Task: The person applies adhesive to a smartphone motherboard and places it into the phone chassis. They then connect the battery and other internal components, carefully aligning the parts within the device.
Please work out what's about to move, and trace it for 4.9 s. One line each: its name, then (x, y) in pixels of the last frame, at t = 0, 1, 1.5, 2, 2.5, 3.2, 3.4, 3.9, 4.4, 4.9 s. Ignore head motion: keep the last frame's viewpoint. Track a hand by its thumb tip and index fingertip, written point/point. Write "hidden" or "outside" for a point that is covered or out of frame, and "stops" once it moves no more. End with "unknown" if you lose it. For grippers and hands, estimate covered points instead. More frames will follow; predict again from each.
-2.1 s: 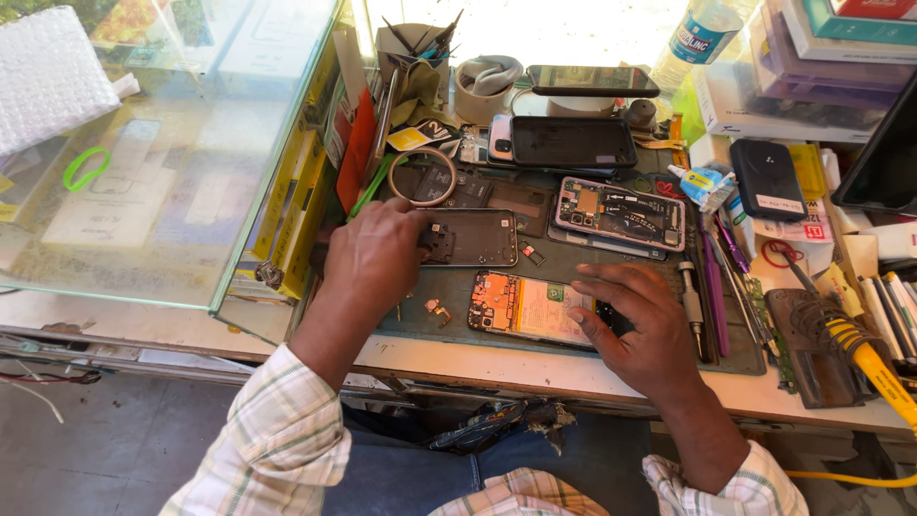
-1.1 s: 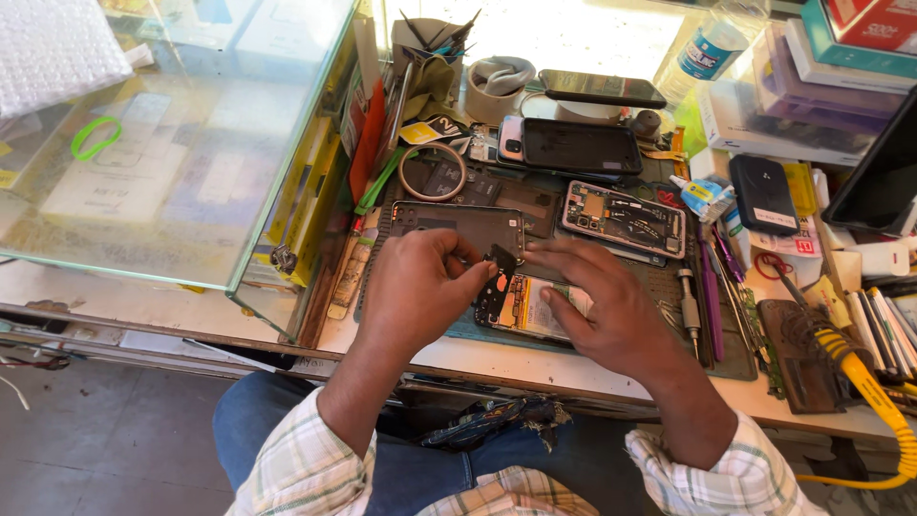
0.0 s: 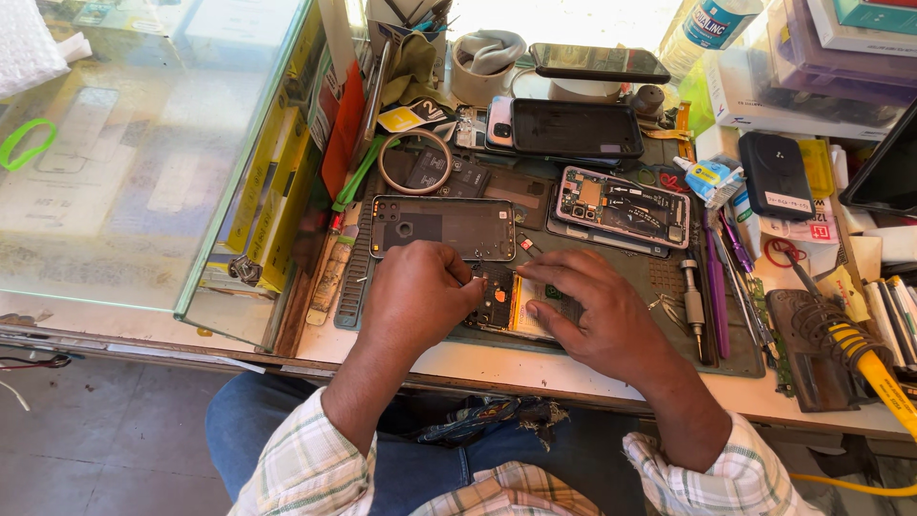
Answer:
left hand: (481, 286)/(464, 287) (445, 294)/(448, 291) (459, 308)/(464, 299) (462, 311)/(480, 297) (458, 307)/(481, 297) (448, 308)/(479, 291) (438, 304)/(483, 241) (384, 317)/(391, 275) (428, 327)/(427, 307) (430, 312)/(438, 293)
right hand: (530, 310)/(524, 270) (496, 337)/(496, 275) (492, 338)/(489, 281) (509, 311)/(504, 281) (508, 321)/(511, 288) (532, 297)/(516, 273) (535, 298)/(518, 265) (537, 300)/(521, 266) (538, 305)/(524, 275) (537, 302)/(531, 286)

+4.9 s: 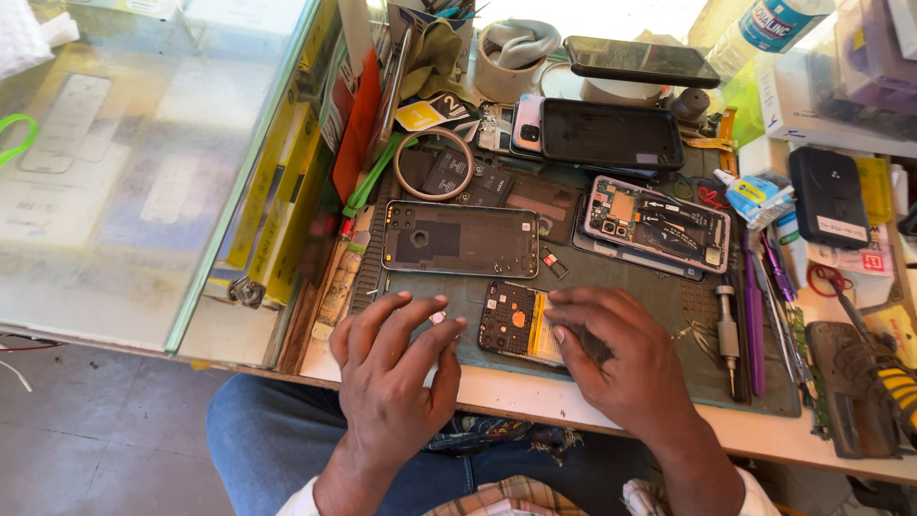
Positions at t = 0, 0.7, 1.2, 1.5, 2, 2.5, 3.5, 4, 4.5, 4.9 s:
black plastic motherboard cover plate: (507, 318) (507, 318) (507, 318) (507, 318) (507, 318) (509, 320) (505, 323) (507, 324) (514, 321) (562, 314)
left hand: (446, 341)/(456, 322) (429, 336)/(435, 326) (432, 356)/(435, 342) (436, 346)/(448, 318) (488, 358)/(471, 317) (479, 361)/(475, 324) (479, 360)/(476, 334) (485, 359)/(476, 332) (450, 339)/(467, 319) (424, 339)/(447, 324)
right hand: (562, 333)/(556, 315) (568, 327)/(561, 312) (568, 326)/(560, 309) (567, 326)/(560, 311) (549, 342)/(542, 325) (541, 352)/(531, 331) (536, 360)/(539, 339) (543, 364)/(527, 339) (549, 353)/(532, 331) (591, 336)/(587, 317)

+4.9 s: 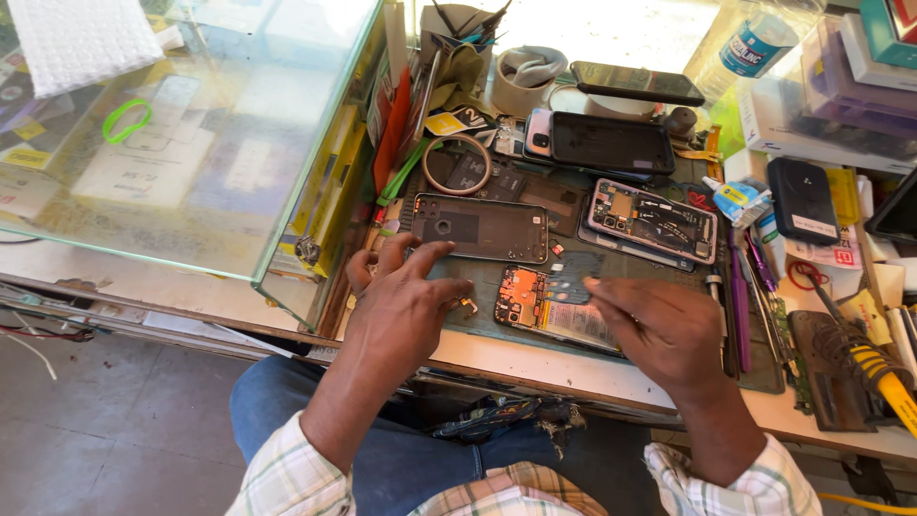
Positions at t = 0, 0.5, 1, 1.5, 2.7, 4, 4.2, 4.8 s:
black plastic motherboard cover plate: (572, 278) (609, 306) (613, 315) (607, 313) (612, 299) stops
small fingerprint sensor with flex cable: (467, 304) (485, 305) (504, 307) (522, 301) (535, 285) stops
left hand: (448, 305)/(468, 292) (471, 308)/(467, 301) (509, 315)/(502, 298) (522, 305)/(519, 284) (537, 288)/(531, 267) stops
right hand: (597, 300)/(594, 281) (628, 330)/(630, 309) (623, 348)/(623, 326) (616, 338)/(612, 319) (607, 350)/(626, 272) (572, 310)/(559, 272) (569, 308)/(555, 275) (572, 308)/(555, 278)

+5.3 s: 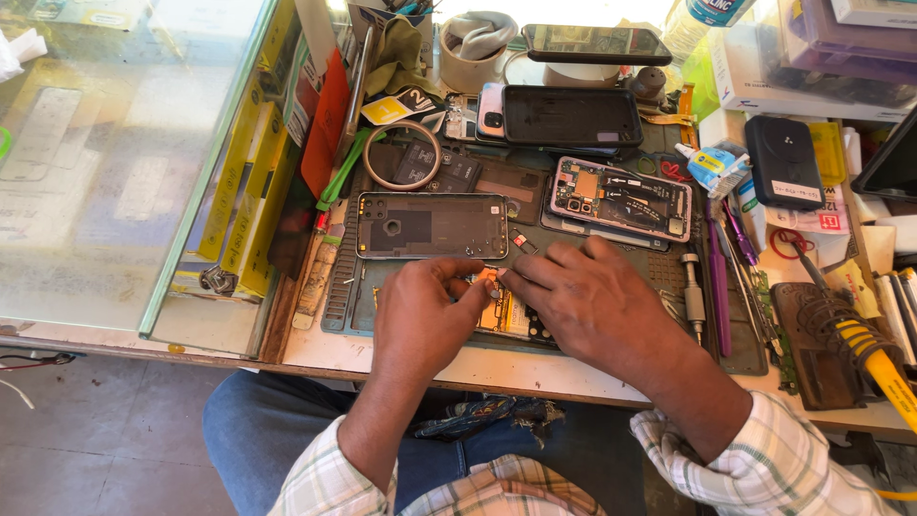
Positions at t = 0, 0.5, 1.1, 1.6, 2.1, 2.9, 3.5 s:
black plastic motherboard cover plate: (537, 325) (537, 325) (537, 325) (458, 307) (424, 308) (449, 308) (467, 307)
small fingerprint sensor with flex cable: (489, 280) (491, 293) (491, 293) (491, 293) (491, 293) (493, 299) hidden
left hand: (488, 287)/(478, 269) (477, 297)/(474, 273) (479, 316)/(475, 293) (449, 320)/(443, 295) (425, 314)/(416, 291) (436, 320)/(431, 297) (462, 313)/(458, 294)
right hand: (540, 305)/(510, 276) (560, 309)/(551, 255) (547, 359)/(558, 246) (493, 355)/(506, 242) (512, 316)/(496, 272) (494, 320)/(507, 294) (493, 343)/(499, 265)

